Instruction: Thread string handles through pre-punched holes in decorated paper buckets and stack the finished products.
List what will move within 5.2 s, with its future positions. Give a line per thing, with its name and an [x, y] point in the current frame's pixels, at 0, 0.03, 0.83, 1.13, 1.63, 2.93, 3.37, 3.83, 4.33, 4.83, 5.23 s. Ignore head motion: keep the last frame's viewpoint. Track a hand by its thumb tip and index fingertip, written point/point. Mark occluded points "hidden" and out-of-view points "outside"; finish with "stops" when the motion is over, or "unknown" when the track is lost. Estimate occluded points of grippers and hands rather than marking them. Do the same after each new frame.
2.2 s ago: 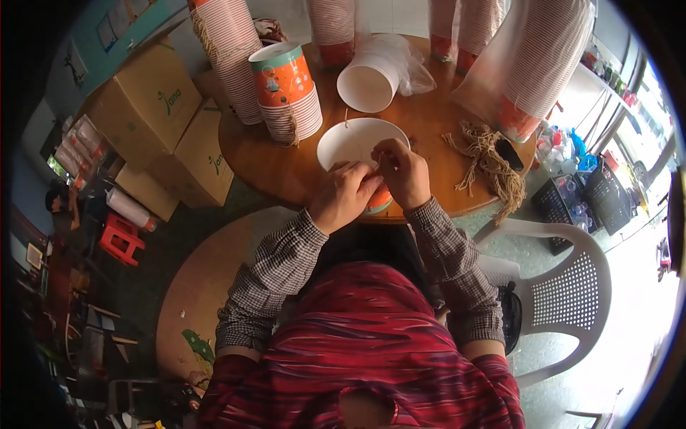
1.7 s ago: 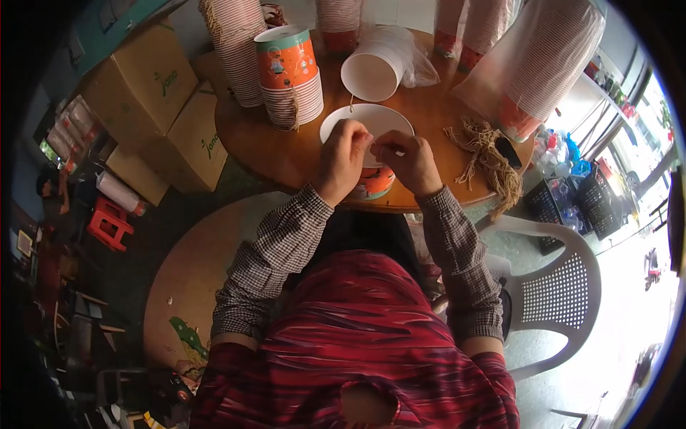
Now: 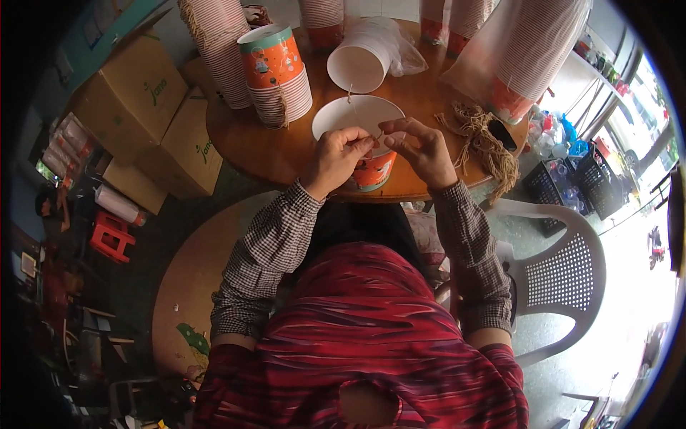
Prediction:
twine string handle: [352, 103] [353, 104] [356, 118] [358, 121] [361, 118] [364, 114] [366, 115] [364, 115] [359, 117] stops
left hand: [373, 140]/[374, 144] [374, 141]/[376, 144] [371, 144]/[369, 144] [367, 144]/[362, 147] [358, 147]/[367, 148] [351, 139]/[351, 137] [351, 140]/[351, 139] [349, 139]/[355, 140] [352, 138]/[359, 145] [354, 139]/[359, 144] [352, 143]/[360, 145]
right hand: [389, 139]/[387, 128] [387, 140]/[385, 129] [400, 119]/[403, 121] [392, 144]/[398, 141] [364, 147]/[367, 143] [367, 146]/[368, 141] [370, 145]/[367, 137] [368, 148]/[367, 141] [365, 152]/[370, 141] [370, 151]/[370, 143] [371, 145]/[371, 141]

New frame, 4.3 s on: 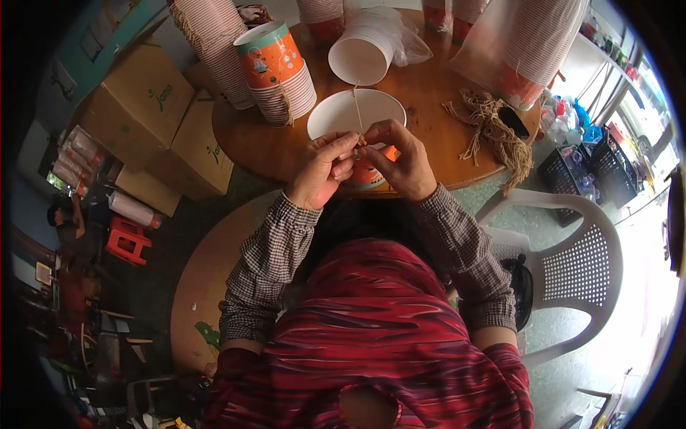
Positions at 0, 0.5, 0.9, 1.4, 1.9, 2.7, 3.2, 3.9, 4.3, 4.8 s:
orange Halloween paper bucket: [359, 132] [359, 133] [357, 134] [368, 132] [374, 134] [372, 134] [370, 135] [363, 142] [366, 140] [382, 148]
twine string handle: [358, 113] [360, 116] [359, 116] [375, 110] [363, 134] [366, 135] [367, 130] [363, 143] [358, 147] [348, 150]
left hand: [351, 134]/[360, 141] [354, 136]/[360, 141] [352, 140]/[362, 141] [350, 139]/[356, 138] [353, 137]/[356, 133] [356, 139]/[363, 134] [356, 143]/[364, 140] [340, 143]/[345, 144] stops
right hand: [366, 149]/[370, 137] [371, 147]/[371, 138] [373, 141]/[371, 137] [372, 144]/[369, 141] [374, 134]/[371, 130] [380, 129]/[378, 130] [380, 124]/[383, 124] [381, 131]/[375, 122] [371, 142]/[371, 147] [360, 153]/[356, 148]

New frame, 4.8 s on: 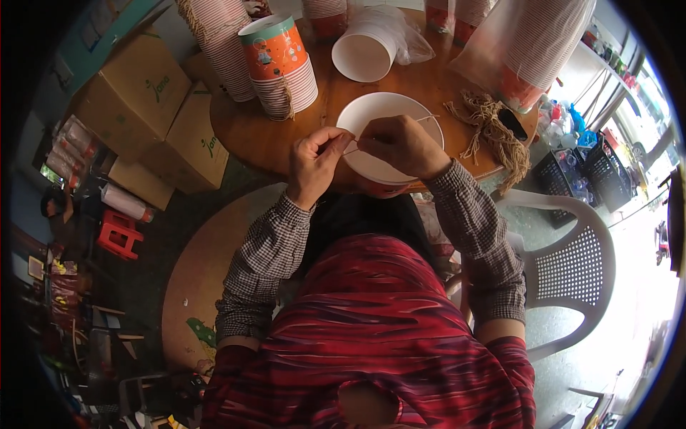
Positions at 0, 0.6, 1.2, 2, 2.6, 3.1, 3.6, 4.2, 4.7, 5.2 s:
orange Halloween paper bucket: [389, 143] [373, 139] [374, 139] [373, 133] [378, 134] [374, 127] [372, 125] [375, 124] [372, 122] [378, 125]
twine string handle: [355, 143] [361, 123] [364, 120] [372, 130] [372, 124] [392, 114] [388, 113] [384, 117] [388, 110] [401, 109]
left hand: [348, 135]/[350, 134] [335, 120]/[337, 116] [356, 125]/[354, 123] [367, 140]/[360, 137] [362, 144]/[359, 143] [366, 146]/[364, 142] [372, 144]/[371, 138] stops
right hand: [367, 147]/[363, 141] [383, 117]/[381, 112] [380, 117]/[382, 113] [389, 142]/[383, 129] [388, 113]/[390, 109] [393, 155]/[393, 153] [385, 155]/[386, 149] [389, 159]/[390, 154] [394, 148]/[397, 146] [428, 131]/[429, 125]

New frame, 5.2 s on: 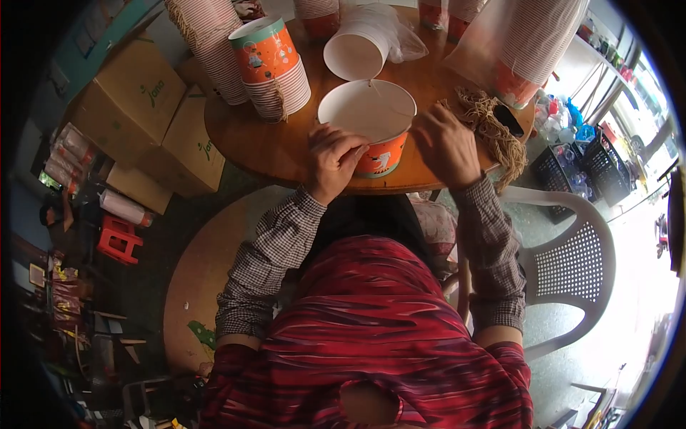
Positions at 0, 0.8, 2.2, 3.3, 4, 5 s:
orange Halloween paper bucket: [369, 125] [362, 123] [367, 128] [373, 126] [377, 117] [414, 110]
twine string handle: [392, 108] [367, 154] [350, 161] [421, 122] [423, 125] [421, 136]
left hand: [366, 145]/[367, 139] [332, 135]/[334, 131] [312, 134]/[324, 131] [424, 130]/[427, 108] [417, 125]/[422, 120] [421, 130]/[427, 121]
right hand: [420, 130]/[422, 124] [387, 85]/[391, 80] [402, 81]/[394, 83] [420, 125]/[417, 128] [424, 126]/[419, 133] [421, 146]/[419, 145]

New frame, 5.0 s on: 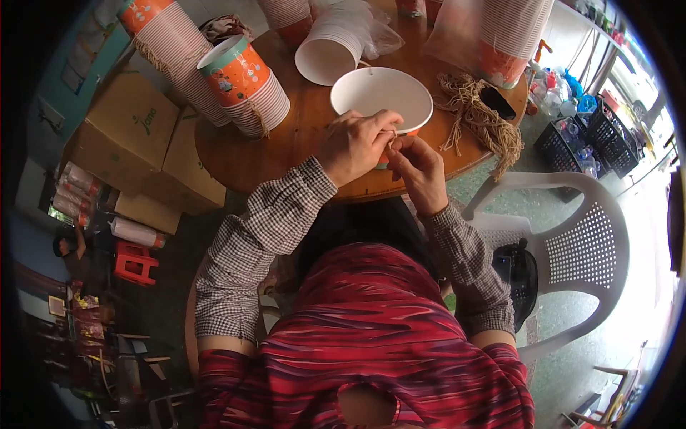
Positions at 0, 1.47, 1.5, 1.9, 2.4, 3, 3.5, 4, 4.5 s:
orange Halloween paper bucket: [381, 113] [347, 119] [347, 118] [346, 82] [317, 92] [260, 17] [225, 52] [231, 64] [233, 70]
twine string handle: [392, 139] [350, 139] [346, 139] [338, 88] [310, 107] hidden hidden hidden hidden
left hand: [391, 132]/[396, 122] [347, 136]/[350, 121] [340, 134]/[342, 117] [278, 130]/[267, 106] [259, 110]/[268, 103] [306, 110]/[312, 109] [345, 120]/[344, 121] stops
right hand: [392, 150]/[391, 149] [382, 174]/[383, 173] [379, 176]/[380, 172] [390, 123]/[389, 122] [362, 102]/[362, 100] [302, 8]/[301, 1] [237, 25]/[229, 25] [237, 31]/[231, 28] [231, 48]/[233, 41]

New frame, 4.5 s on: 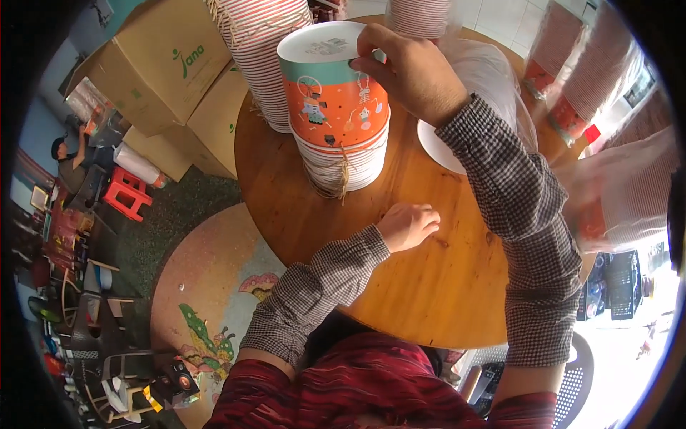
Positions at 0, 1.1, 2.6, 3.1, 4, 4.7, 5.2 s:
orange Halloween paper bucket: [439, 147] [439, 147] [466, 146] [461, 157] [464, 161] [473, 165] [473, 165]
twine string handle: hidden hidden hidden hidden [531, 241] [514, 247] [509, 249]
left hand: [437, 227]/[434, 221] [438, 232]/[441, 227] [426, 146]/[421, 145] [429, 163]/[426, 158] [440, 169]/[429, 150] [436, 188]/[450, 230] [442, 201]/[434, 217]
right hand: [358, 63]/[366, 49] [359, 215]/[345, 199] [493, 170]/[499, 172] [487, 190]/[498, 173] [550, 217]/[548, 219] [466, 210]/[466, 210] [462, 215]/[463, 212]

